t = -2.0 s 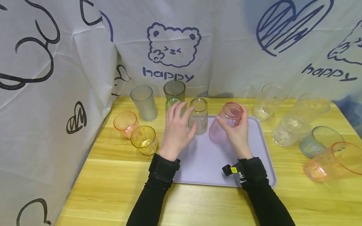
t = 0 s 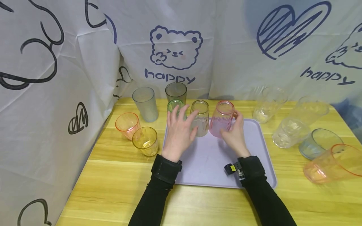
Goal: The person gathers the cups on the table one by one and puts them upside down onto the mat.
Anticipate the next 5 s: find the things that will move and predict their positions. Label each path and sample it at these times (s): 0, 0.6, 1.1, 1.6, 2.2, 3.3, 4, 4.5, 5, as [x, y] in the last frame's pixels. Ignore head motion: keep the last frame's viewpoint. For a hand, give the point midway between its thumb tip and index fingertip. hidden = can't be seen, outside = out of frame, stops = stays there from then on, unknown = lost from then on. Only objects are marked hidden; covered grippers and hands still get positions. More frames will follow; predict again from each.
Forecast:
frosted blue tall cup: [146, 104] [146, 104] [146, 104] [146, 104] [146, 104] [147, 104] [146, 100] [150, 82] [179, 91]
left hand: [196, 119] [193, 119] [172, 122] [151, 113] [148, 99] [156, 96] [153, 94] [152, 79] [171, 89]
right hand: [224, 120] [232, 116] [211, 119] [183, 122] [167, 122] [163, 121] [165, 121] [178, 116] [202, 114]

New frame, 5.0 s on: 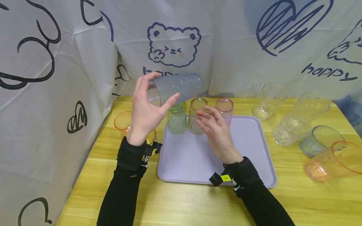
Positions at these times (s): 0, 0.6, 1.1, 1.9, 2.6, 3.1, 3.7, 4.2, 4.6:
frosted blue tall cup: [176, 89] [204, 102] [216, 108] [231, 117] [239, 119] [256, 116] [262, 116] [252, 113] [247, 116]
left hand: [168, 87] [190, 101] [200, 107] [218, 118] [220, 120] [213, 117] [212, 116] [218, 114] [218, 114]
right hand: [201, 113] [218, 112] [227, 109] [237, 107] [244, 106] [259, 104] [262, 103] [247, 103] [241, 106]

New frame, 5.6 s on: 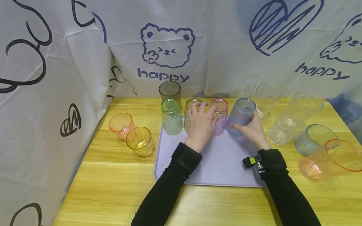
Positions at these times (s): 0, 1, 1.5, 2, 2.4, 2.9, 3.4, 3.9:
left hand: [215, 112] [197, 118] [189, 123] [183, 125] [179, 110] [177, 87] [175, 81] [175, 86]
right hand: [236, 116] [246, 112] [241, 119] [237, 124] [229, 117] [214, 104] [203, 100] [197, 103]

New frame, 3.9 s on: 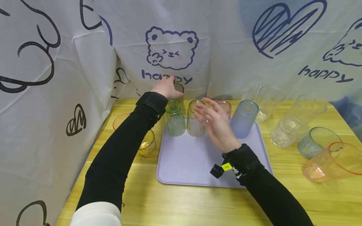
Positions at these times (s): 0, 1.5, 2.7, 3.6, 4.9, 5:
dark gray translucent cup: [175, 97] [147, 103] [145, 91] [172, 87] [206, 122] [206, 122]
left hand: [178, 88] [147, 97] [146, 87] [165, 86] [192, 120] [192, 120]
right hand: [200, 104] [178, 123] [178, 124] [197, 119] [219, 111] [219, 111]

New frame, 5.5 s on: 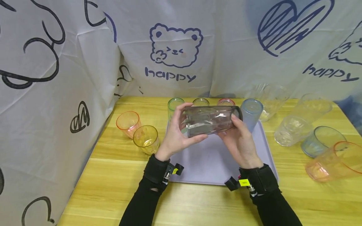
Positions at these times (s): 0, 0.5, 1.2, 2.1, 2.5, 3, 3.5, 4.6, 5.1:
dark gray translucent cup: [212, 121] [213, 121] [213, 124] [214, 127] [211, 128] [190, 128] [181, 131] [182, 135] [177, 135]
left hand: [197, 120] [199, 121] [206, 124] [208, 126] [206, 128] [190, 128] [181, 129] [181, 123] [176, 123]
right hand: [223, 110] [224, 112] [218, 118] [211, 122] [208, 123] [215, 119] [215, 118] [193, 136] [188, 139]

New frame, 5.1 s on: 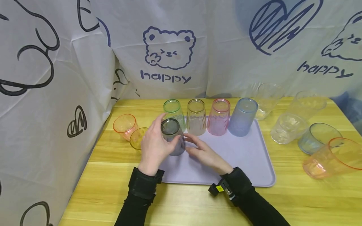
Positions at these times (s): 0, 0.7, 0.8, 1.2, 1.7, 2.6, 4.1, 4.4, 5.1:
tall orange translucent cup: [333, 159] [333, 159] [333, 159] [333, 159] [333, 159] [333, 159] [333, 159] [333, 159] [313, 154]
left hand: [172, 125] [171, 125] [171, 125] [172, 125] [172, 121] [195, 116] [272, 141] [271, 144] [269, 146]

